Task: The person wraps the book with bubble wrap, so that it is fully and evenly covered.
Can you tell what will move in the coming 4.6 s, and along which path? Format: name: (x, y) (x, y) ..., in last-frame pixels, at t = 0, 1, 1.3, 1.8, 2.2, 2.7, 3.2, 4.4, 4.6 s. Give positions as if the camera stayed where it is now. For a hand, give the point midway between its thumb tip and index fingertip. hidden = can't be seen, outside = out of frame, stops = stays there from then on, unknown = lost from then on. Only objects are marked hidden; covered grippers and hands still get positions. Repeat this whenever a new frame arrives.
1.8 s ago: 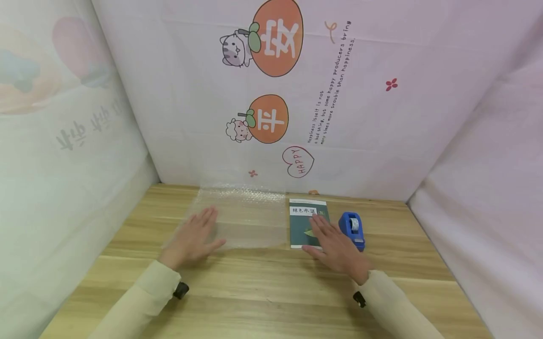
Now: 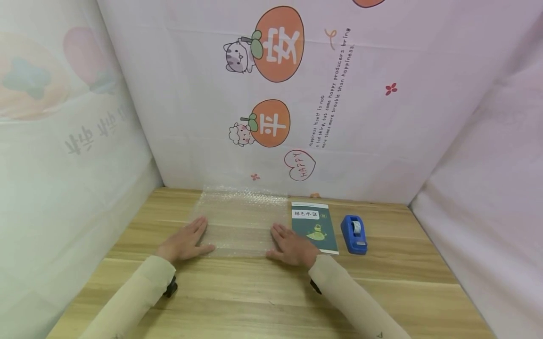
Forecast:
clear bubble wrap sheet: (243, 223) (241, 225) (240, 226) (243, 226) (244, 227) (242, 231) (242, 234) (239, 237) (238, 237)
left hand: (215, 233) (219, 237) (220, 239) (226, 242) (228, 242) (220, 232) (219, 231) (216, 239) (215, 239)

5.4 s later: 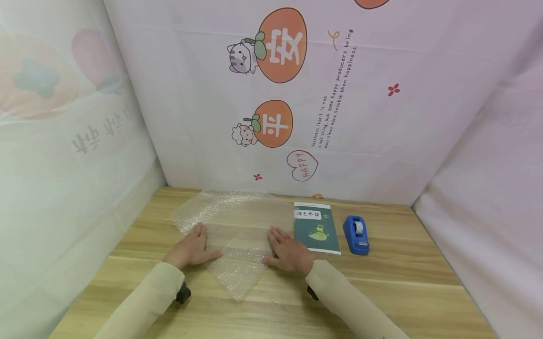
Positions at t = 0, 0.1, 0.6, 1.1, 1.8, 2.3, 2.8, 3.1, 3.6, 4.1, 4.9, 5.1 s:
left hand: (217, 239) (217, 239) (217, 234) (241, 224) (286, 228) (298, 235) (303, 235) (303, 234) (302, 235) (302, 237) (306, 233) (305, 232)
right hand: (271, 245) (271, 246) (274, 240) (300, 225) (336, 232) (340, 235) (340, 238) stops

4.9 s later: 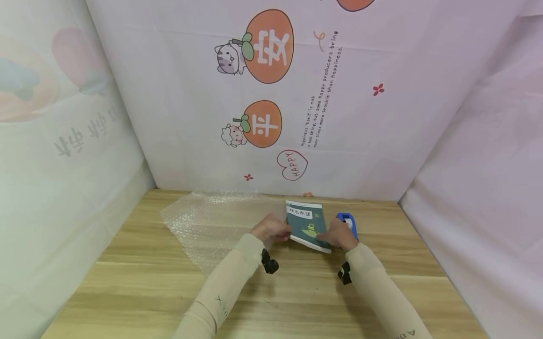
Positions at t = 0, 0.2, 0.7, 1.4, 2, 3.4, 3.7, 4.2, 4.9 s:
teal book with white label: (307, 226) (307, 226) (308, 224) (310, 221) (310, 217) (264, 210) (250, 211) (236, 215) (231, 220)
left hand: (297, 231) (296, 230) (294, 228) (297, 231) (297, 228) (250, 223) (237, 225) (222, 230) (216, 235)
right hand: (329, 236) (329, 237) (330, 235) (332, 234) (331, 232) (285, 221) (272, 221) (257, 225) (251, 229)

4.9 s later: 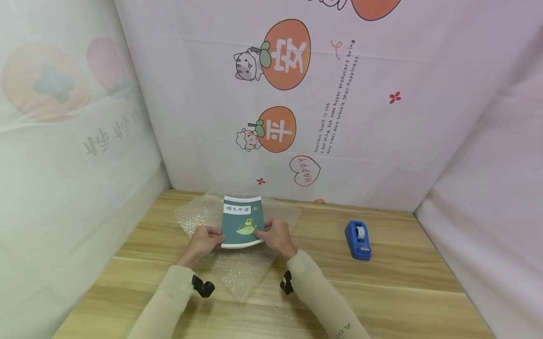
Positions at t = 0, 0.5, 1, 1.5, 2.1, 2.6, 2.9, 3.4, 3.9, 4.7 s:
clear bubble wrap sheet: (240, 239) (240, 239) (240, 239) (240, 239) (240, 239) (240, 239) (240, 240) (240, 240) (246, 242) (265, 246)
teal book with white label: (243, 222) (242, 224) (242, 225) (242, 225) (241, 226) (241, 226) (241, 226) (242, 226) (247, 228) (265, 230)
right hand: (262, 232) (262, 234) (263, 237) (262, 238) (272, 234) (277, 237) (277, 241) (279, 244) (284, 249) (303, 253)

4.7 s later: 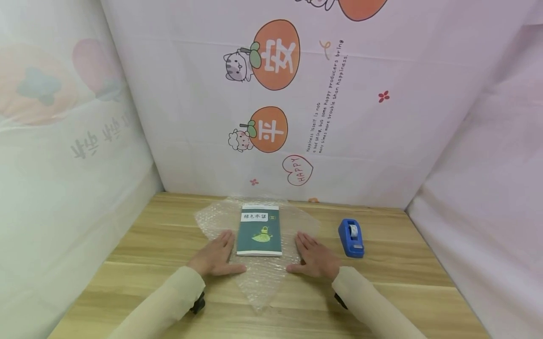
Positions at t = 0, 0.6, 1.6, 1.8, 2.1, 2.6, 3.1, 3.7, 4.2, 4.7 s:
clear bubble wrap sheet: (259, 246) (271, 245) (271, 245) (272, 245) (272, 245) (272, 245) (271, 245) (269, 244) (265, 244) (263, 245)
teal book with white label: (260, 231) (271, 230) stops
left hand: (244, 251) (255, 250) stops
right hand: (298, 253) (308, 252) (334, 236) (339, 236) (344, 237) (337, 235) (329, 229) (320, 221) (311, 221) (303, 219)

